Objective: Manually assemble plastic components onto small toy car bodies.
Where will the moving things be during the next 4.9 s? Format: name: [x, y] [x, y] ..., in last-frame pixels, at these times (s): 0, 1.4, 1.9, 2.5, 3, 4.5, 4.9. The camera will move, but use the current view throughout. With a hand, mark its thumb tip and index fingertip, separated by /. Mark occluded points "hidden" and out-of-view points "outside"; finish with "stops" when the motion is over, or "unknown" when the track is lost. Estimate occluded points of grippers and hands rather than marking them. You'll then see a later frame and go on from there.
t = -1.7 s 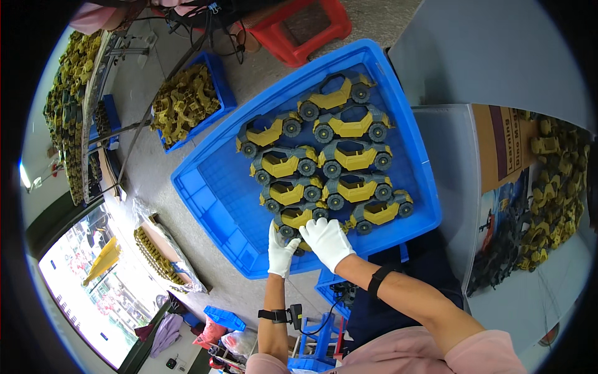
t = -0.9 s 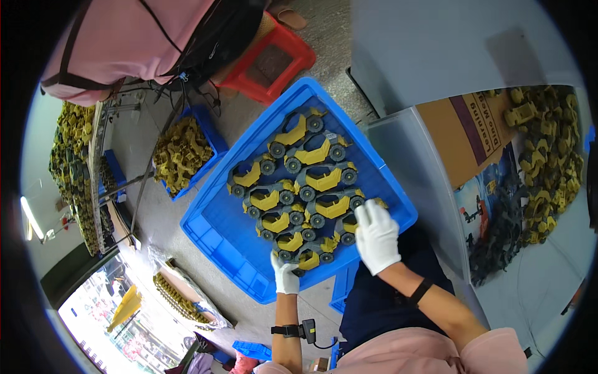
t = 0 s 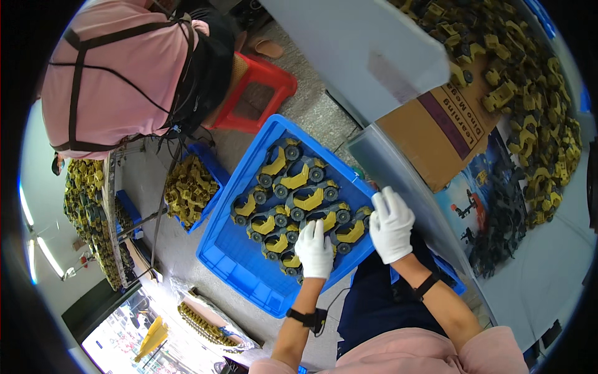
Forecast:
gray plastic car roof shell: hidden hidden hidden hidden hidden [503, 164] [508, 178]
left hand: [324, 239]/[318, 222] [339, 228]/[328, 210] [267, 242]/[259, 245] [279, 270]/[265, 268] [349, 252]/[345, 232] [470, 173]/[464, 169] [477, 179]/[472, 176]
right hand: [377, 213]/[378, 201] [384, 216]/[385, 207] [387, 217]/[387, 207] [384, 218]/[385, 209] [503, 231]/[507, 223] [501, 180]/[507, 176] [503, 192]/[503, 185]

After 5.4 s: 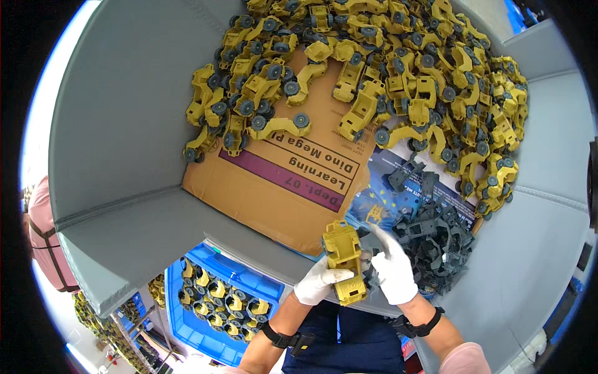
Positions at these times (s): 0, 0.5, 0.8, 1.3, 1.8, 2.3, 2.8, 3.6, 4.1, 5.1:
gray plastic car roof shell: [371, 251] [381, 271] [373, 275] [371, 281] [378, 274] [373, 278] [367, 280] [361, 281] [361, 277] [348, 253]
left hand: [350, 273]/[360, 250] [362, 284]/[360, 250] [359, 283]/[349, 236] [357, 282]/[347, 235] [362, 282]/[343, 232] [357, 277]/[340, 233] [359, 276]/[343, 238] [353, 281]/[342, 244] [359, 287]/[351, 251] [318, 240]/[340, 234]
right hand: [373, 258]/[379, 228] [372, 284]/[386, 254] [363, 291]/[380, 255] [362, 296]/[376, 268] [369, 287]/[386, 262] [367, 293]/[379, 269] [366, 294]/[374, 269] [361, 298]/[363, 271] [358, 290]/[365, 264] [352, 249]/[354, 224]

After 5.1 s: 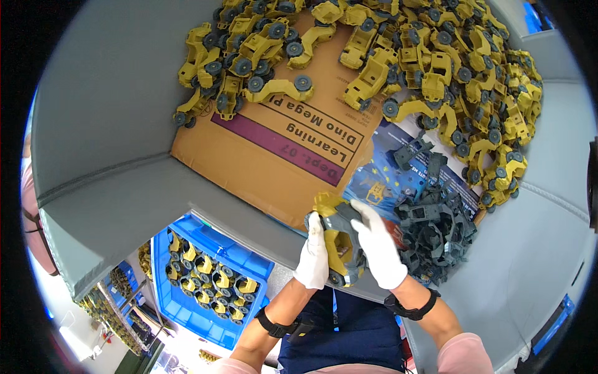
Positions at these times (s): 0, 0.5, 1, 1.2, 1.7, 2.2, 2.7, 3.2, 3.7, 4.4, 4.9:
yellow toy car body: [335, 241] [314, 264] [251, 302] [208, 319] [175, 320] [179, 296] [175, 293] [174, 298] stops
gray plastic car roof shell: [349, 234] [326, 254] [268, 297] [222, 321] [180, 317] [183, 294] [179, 291] [178, 297] stops
yellow toy car body: [412, 108] [412, 108] [412, 108] [412, 108] [412, 108] [412, 108] [412, 108] [412, 108] [412, 108] [412, 108] [389, 118]
gray plastic car roof shell: [410, 151] [410, 151] hidden hidden hidden hidden hidden hidden [415, 148] [422, 139] [400, 125]
left hand: [314, 216]/[338, 211] [293, 231]/[327, 229] [282, 303]/[268, 270] [248, 333]/[240, 298] [191, 315]/[182, 316] [192, 297]/[178, 296] [190, 294]/[170, 291] [216, 315]/[195, 310] [335, 304]/[334, 282] [384, 166]/[380, 148] [361, 158]/[350, 138]
right hand: [352, 229]/[355, 201] [332, 230]/[326, 212] [289, 311]/[300, 267] [252, 343]/[239, 306] [256, 318]/[245, 307] [270, 313]/[264, 304] [277, 318]/[270, 308] [305, 264]/[302, 255] [412, 151]/[425, 152] [426, 128]/[423, 119] [406, 120]/[402, 109]

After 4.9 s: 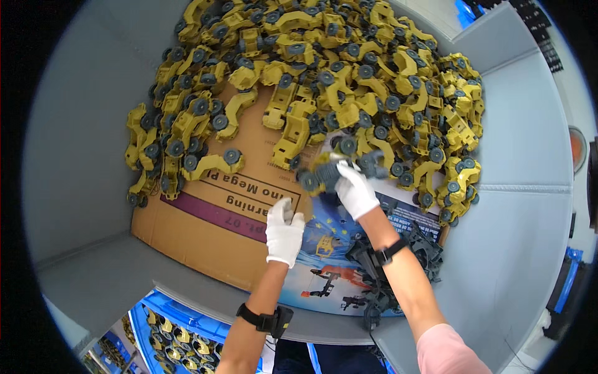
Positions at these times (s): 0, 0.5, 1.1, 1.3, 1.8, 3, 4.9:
yellow toy car body: [323, 170] [292, 267] [268, 311] [267, 321] [266, 341] [292, 351] [255, 347]
gray plastic car roof shell: [338, 172] [340, 263] [291, 333] [288, 321] [281, 354] [282, 335] [274, 360]
left hand: [302, 216]/[288, 199] [282, 277]/[277, 259] [218, 310]/[258, 282] [241, 332]/[247, 294] [250, 359]/[246, 319] [255, 337]/[279, 333] [232, 373]/[245, 327]
right hand: [339, 169]/[334, 158] [338, 261]/[328, 248] [307, 328]/[284, 315] [291, 337]/[290, 314] [291, 371]/[279, 338] [297, 346]/[277, 325] outside/[267, 358]

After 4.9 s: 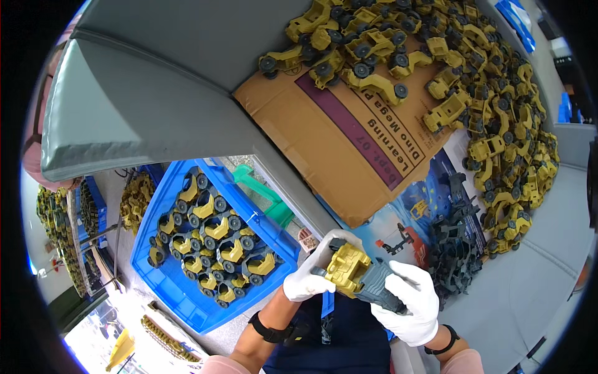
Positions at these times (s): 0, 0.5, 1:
yellow toy car body: [348, 268] [346, 273] [339, 284]
gray plastic car roof shell: [381, 285] [371, 294] [363, 305]
left hand: [332, 291]/[356, 241] [341, 296]/[346, 248] [335, 305]/[339, 257]
right hand: [373, 308]/[386, 279] [369, 312]/[375, 290] [359, 323]/[359, 307]

